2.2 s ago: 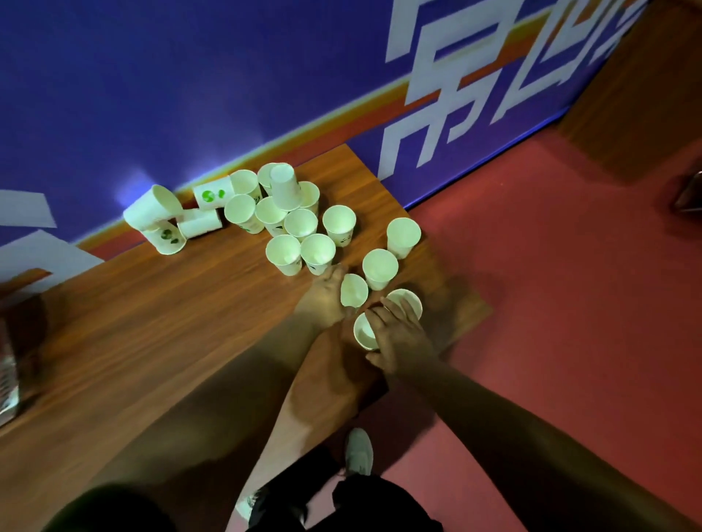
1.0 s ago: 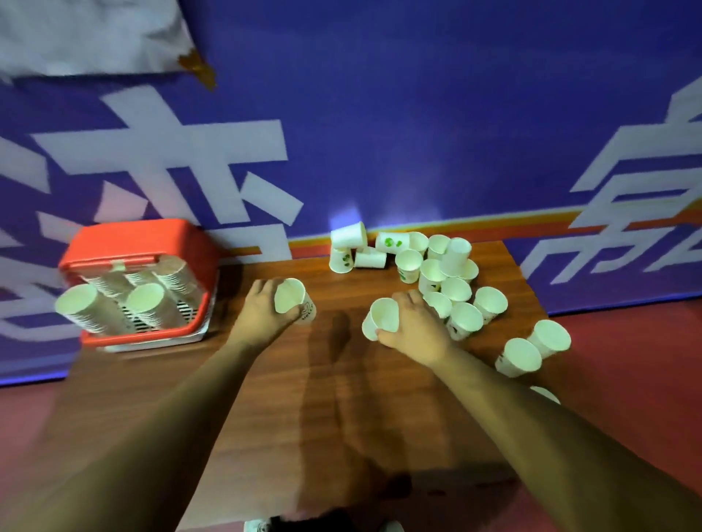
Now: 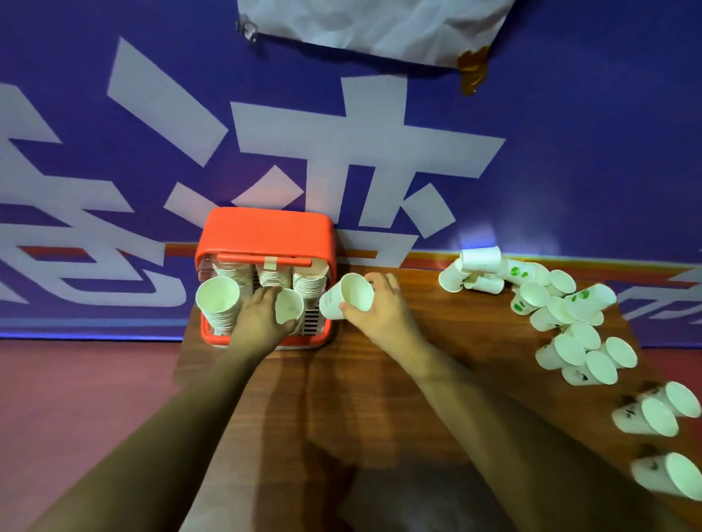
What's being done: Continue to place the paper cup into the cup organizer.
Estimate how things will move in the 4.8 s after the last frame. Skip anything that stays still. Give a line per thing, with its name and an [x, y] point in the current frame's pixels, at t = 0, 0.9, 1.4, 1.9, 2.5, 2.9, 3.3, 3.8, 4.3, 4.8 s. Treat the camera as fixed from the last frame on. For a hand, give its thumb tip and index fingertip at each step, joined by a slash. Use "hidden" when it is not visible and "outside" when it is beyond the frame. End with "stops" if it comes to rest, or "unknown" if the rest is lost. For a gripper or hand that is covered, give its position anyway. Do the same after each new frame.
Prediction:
white paper cup: [347, 296] [289, 309] [294, 305] stops
white paper cup: [646, 417] [646, 417] [646, 417] [646, 417] [646, 417] [650, 417] [635, 420] [621, 365] [420, 312] [276, 297]
white paper cup: [669, 475] [669, 475] [669, 475] [669, 475] [669, 475] [665, 470] [668, 466] [675, 400] [541, 326] [386, 307]
left hand: [297, 322]/[280, 294] [276, 313]/[276, 290] [278, 316]/[272, 301] [404, 353]/[392, 344] [672, 422]/[653, 400] [687, 434]/[672, 399] [661, 441]/[661, 402] [665, 394]/[643, 350] [448, 338]/[418, 297] [302, 308]/[264, 274]
right hand: [341, 306]/[364, 278] [290, 324]/[299, 288] [318, 320]/[328, 292] [513, 375]/[519, 348] outside [675, 489]/[694, 458] [676, 478]/[693, 461] [679, 411]/[691, 392] [547, 349]/[550, 310] [378, 327]/[397, 282]

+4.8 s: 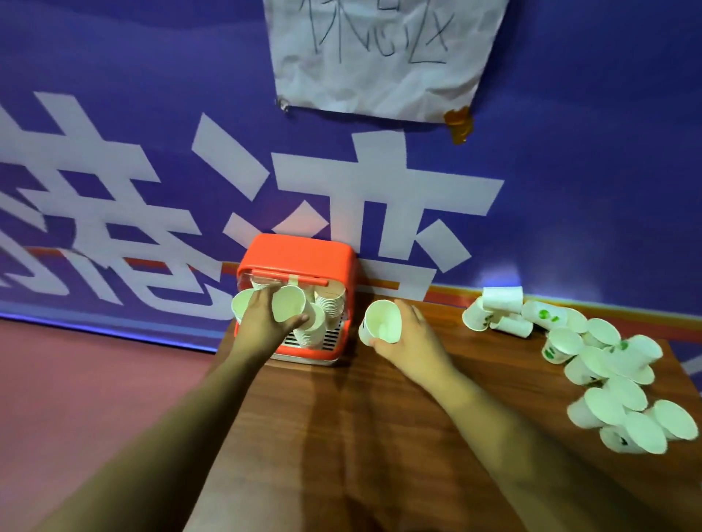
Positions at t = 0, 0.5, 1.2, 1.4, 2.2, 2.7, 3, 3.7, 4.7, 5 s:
white paper cup: [288, 305] [309, 319] [293, 319] hidden hidden hidden hidden hidden hidden hidden
white paper cup: [380, 322] [353, 307] [307, 311] [307, 319] [304, 315] [304, 315] [304, 315] hidden hidden hidden
white paper cup: [596, 408] [596, 408] [596, 408] [596, 408] [596, 408] [596, 408] [596, 408] [592, 413] [310, 317] [289, 296]
white paper cup: [634, 434] [634, 434] [634, 434] [634, 434] [634, 434] [634, 434] [634, 434] [631, 440] [391, 326] [353, 304]
left hand: [306, 315]/[280, 285] [315, 336]/[303, 303] [283, 310]/[286, 311] [290, 315]/[293, 312] [305, 353]/[303, 349] [501, 384]/[495, 385] [603, 412]/[588, 406] [596, 428]/[582, 416] [328, 335]/[296, 302] [304, 313]/[279, 285]
right hand: [366, 337]/[390, 301] [339, 319]/[369, 286] [297, 328]/[315, 293] [297, 334]/[317, 300] [379, 375]/[397, 357] [585, 428]/[597, 411] [665, 463]/[672, 448] [649, 462]/[652, 456] [395, 346]/[404, 344] [350, 318]/[369, 293]

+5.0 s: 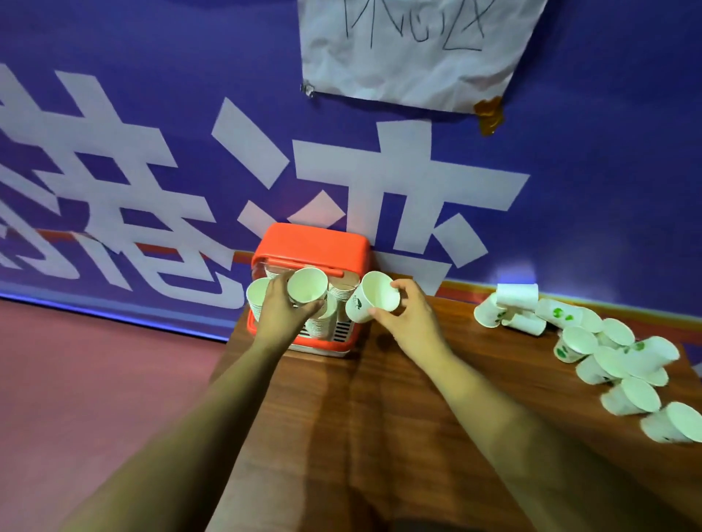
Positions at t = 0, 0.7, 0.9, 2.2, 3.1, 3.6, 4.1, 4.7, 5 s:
white paper cup: [307, 286] [318, 303] [309, 307] hidden hidden hidden hidden hidden hidden
white paper cup: [372, 296] [340, 286] [328, 294] [295, 297] stops
white paper cup: [517, 296] [517, 296] [517, 296] [517, 296] [517, 296] [517, 296] [528, 300] [509, 313] [436, 321]
white paper cup: [631, 397] [631, 397] [631, 397] [631, 397] [631, 397] [631, 397] [633, 394] [583, 395] [507, 367]
stack of white paper cups: [321, 320] [321, 320] [321, 320] [297, 311] stops
left hand: [323, 303]/[298, 274] [325, 323]/[311, 289] [310, 327]/[302, 308] [266, 312]/[254, 284] [369, 362]/[361, 353] [538, 342]/[525, 324] [532, 317]/[525, 287] [527, 326]/[505, 291] [457, 332]/[432, 303]
right hand: [370, 309]/[389, 285] [334, 295]/[355, 270] [320, 309]/[336, 279] [284, 316]/[306, 290] [475, 381]/[491, 367] [634, 391]/[645, 378] [636, 404]/[635, 400] [601, 399]/[599, 395] [518, 370]/[524, 369]

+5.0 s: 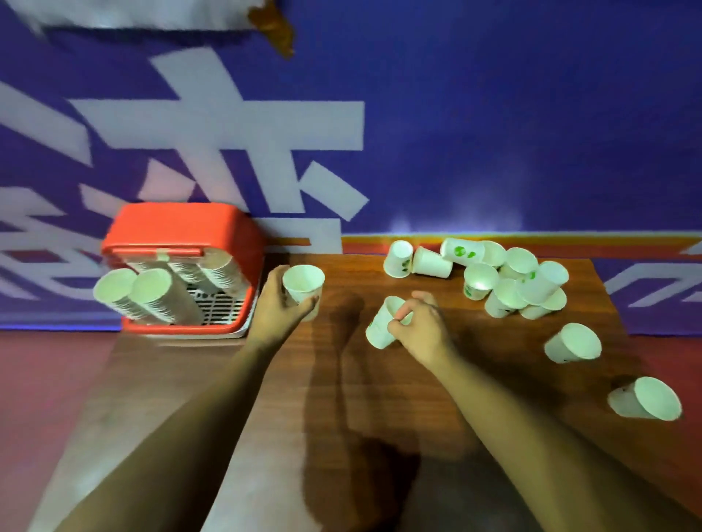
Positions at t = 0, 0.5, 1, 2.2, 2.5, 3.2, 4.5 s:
white paper cup: [303, 289] [194, 304] [217, 304] hidden hidden hidden hidden
white paper cup: [387, 321] [268, 317] [264, 301] [208, 302] [213, 309] [214, 302] [219, 307]
left hand: [320, 297]/[296, 270] [209, 315]/[179, 292] [227, 313]/[200, 297] [193, 311]/[189, 289] [203, 321]/[197, 296] [201, 319]/[199, 300] [389, 264]/[381, 235]
right hand: [392, 325]/[397, 323] [265, 318]/[269, 312] [258, 304]/[269, 281] [206, 317]/[212, 280] [212, 319]/[218, 285] [215, 312]/[223, 286] [428, 283]/[443, 269]

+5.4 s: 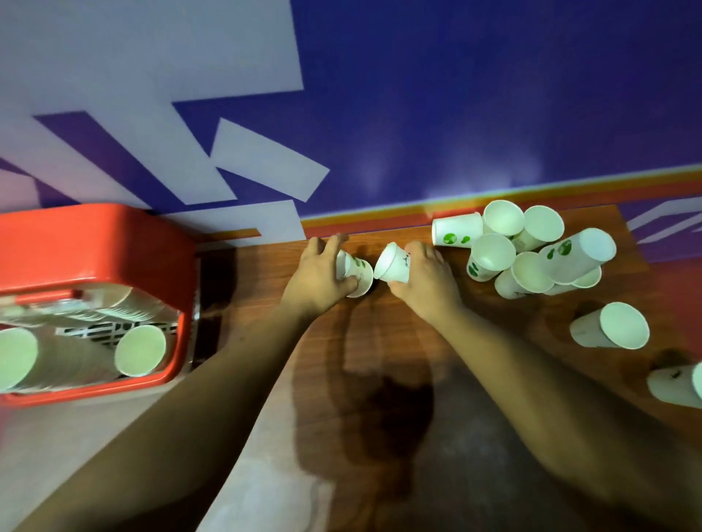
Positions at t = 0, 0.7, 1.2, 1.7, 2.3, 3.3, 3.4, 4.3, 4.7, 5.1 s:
white paper cup: [353, 272] [202, 348] [5, 446] [32, 422] [84, 358] [145, 340] [146, 340] [137, 343] stops
white paper cup: [394, 264] [247, 327] [108, 341] [116, 347] hidden hidden hidden hidden hidden hidden
white paper cup: [490, 257] [490, 257] [490, 257] [490, 257] [490, 257] [490, 257] [490, 257] [490, 257] [490, 257] [474, 273]
white paper cup: [524, 275] [524, 275] [524, 275] [524, 275] [524, 275] [524, 275] [524, 275] [524, 275] [524, 275] [509, 278]
left hand: [356, 279]/[345, 239] [198, 393]/[157, 313] outside [10, 449]/outside [76, 390]/[46, 343] [126, 369]/[113, 333] [129, 370]/[113, 334] [372, 295]/[358, 287] [493, 285]/[485, 250] [468, 292]/[464, 274]
right hand: [392, 283]/[405, 254] [221, 352]/[254, 296] [77, 376]/[115, 317] [89, 386]/[121, 326] [59, 368]/[66, 331] [154, 362]/[154, 320] [154, 361]/[153, 320] [479, 312]/[497, 283] [549, 311]/[559, 286] [533, 311]/[536, 299]

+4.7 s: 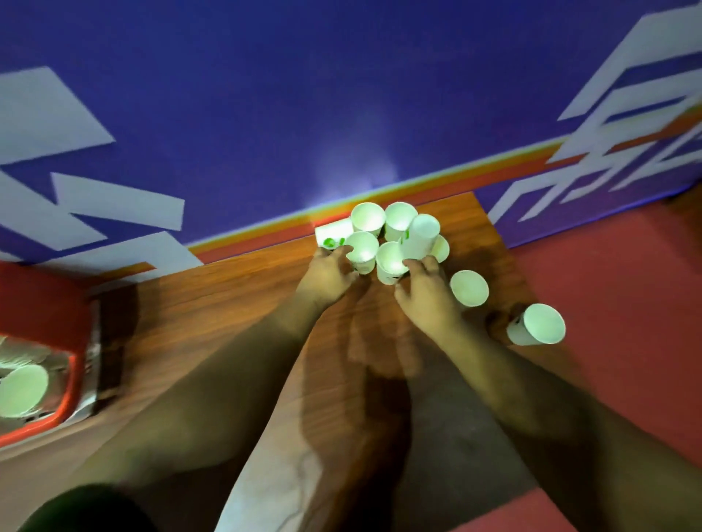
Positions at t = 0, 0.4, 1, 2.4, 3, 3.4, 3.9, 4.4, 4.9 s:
white paper cup: [361, 251] [356, 267] [304, 305] outside outside hidden hidden hidden hidden
white paper cup: [391, 262] [391, 266] [351, 306] [63, 349] outside [17, 395] [14, 398] stops
left hand: [354, 274]/[347, 246] [343, 284]/[342, 270] [304, 311]/[290, 313] [27, 408]/outside outside outside outside [101, 420]/[98, 408] [368, 318]/[356, 306]
right hand: [399, 287]/[406, 265] [398, 291]/[401, 280] [353, 316]/[359, 311] [24, 391]/[48, 325] outside [4, 432]/[14, 371] [22, 421]/[28, 363] [239, 381]/[261, 344] [468, 335]/[487, 304]

